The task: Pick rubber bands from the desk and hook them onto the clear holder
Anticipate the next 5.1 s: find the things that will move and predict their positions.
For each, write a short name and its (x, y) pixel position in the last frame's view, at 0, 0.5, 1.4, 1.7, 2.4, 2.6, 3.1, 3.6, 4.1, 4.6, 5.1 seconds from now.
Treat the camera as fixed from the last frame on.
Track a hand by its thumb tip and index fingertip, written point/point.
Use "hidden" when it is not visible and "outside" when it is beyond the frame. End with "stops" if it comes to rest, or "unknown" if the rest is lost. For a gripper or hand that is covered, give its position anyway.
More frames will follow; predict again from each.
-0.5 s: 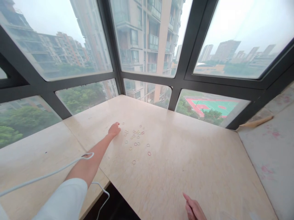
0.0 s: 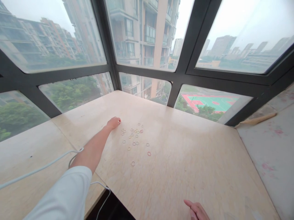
tan rubber band: (120, 122) (141, 136) (245, 207) (243, 219) hidden hidden hidden hidden hidden hidden hidden
left hand: (119, 123)/(121, 123) (122, 123)/(123, 123) (240, 198)/(244, 206) (237, 212)/outside (222, 193)/(221, 198) (210, 192)/(207, 194) (199, 210)/(199, 215) (205, 217)/outside (204, 216)/outside (196, 212)/outside (173, 205)/(175, 215)

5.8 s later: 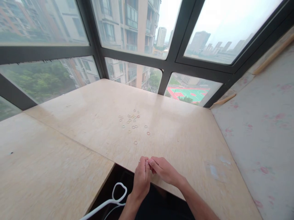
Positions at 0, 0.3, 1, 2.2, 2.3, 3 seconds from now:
yellow-brown rubber band: (136, 142) (136, 142) (136, 142) (148, 144) (151, 143) (216, 162)
left hand: (148, 161)/(150, 167) (148, 155)/(148, 160) (152, 158)/(151, 161) (151, 158)/(150, 161) (151, 158)/(150, 161) (152, 155)/(149, 156)
right hand: (149, 158)/(153, 171) (150, 137)/(149, 138) (149, 134)/(150, 135) (150, 147)/(148, 148) (154, 147)/(151, 147) (217, 162)/(216, 164)

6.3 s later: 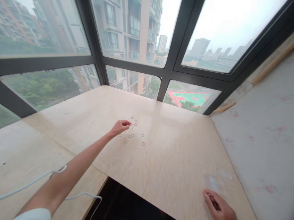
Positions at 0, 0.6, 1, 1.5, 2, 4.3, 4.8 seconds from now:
pinkish rubber band: (130, 125) (181, 145) (218, 176) (213, 177) hidden hidden hidden
left hand: (129, 127)/(131, 126) (181, 146)/(181, 144) (213, 177)/(218, 174) (206, 172)/(209, 170) (181, 167)/(182, 166) unknown
right hand: (205, 195)/(204, 193) (211, 194)/(206, 193) (214, 196)/(209, 192) (213, 195)/(208, 191) (216, 194)/(210, 190) (126, 124)/(128, 124) (127, 125)/(127, 126)

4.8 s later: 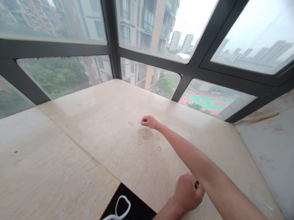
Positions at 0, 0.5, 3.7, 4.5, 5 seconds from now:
light brown rubber band: (142, 122) (179, 137) hidden hidden hidden
brown rubber band: (132, 125) (132, 125) (138, 124) (239, 185) (240, 192)
right hand: (142, 124)/(142, 125) (177, 137)/(177, 138) unknown

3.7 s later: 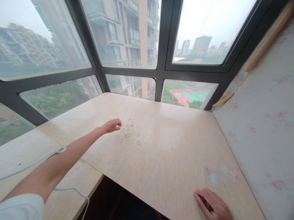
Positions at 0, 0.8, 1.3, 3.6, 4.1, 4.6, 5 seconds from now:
brown rubber band: (120, 126) (203, 160) (208, 167) hidden hidden hidden hidden
olive rubber band: (123, 125) (123, 125) (123, 125) (122, 127) (141, 132) (210, 164) (212, 168)
left hand: (119, 127)/(120, 128) (199, 160)/(200, 161) (206, 165)/(206, 166) unknown

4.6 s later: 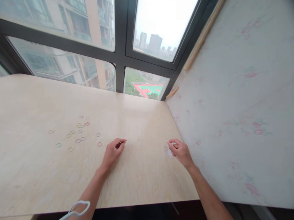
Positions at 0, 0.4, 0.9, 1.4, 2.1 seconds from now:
right hand: (168, 143)/(168, 145) (169, 146)/(169, 148) (171, 145)/(170, 147) (157, 162)/(154, 164) (151, 161)/(148, 165)

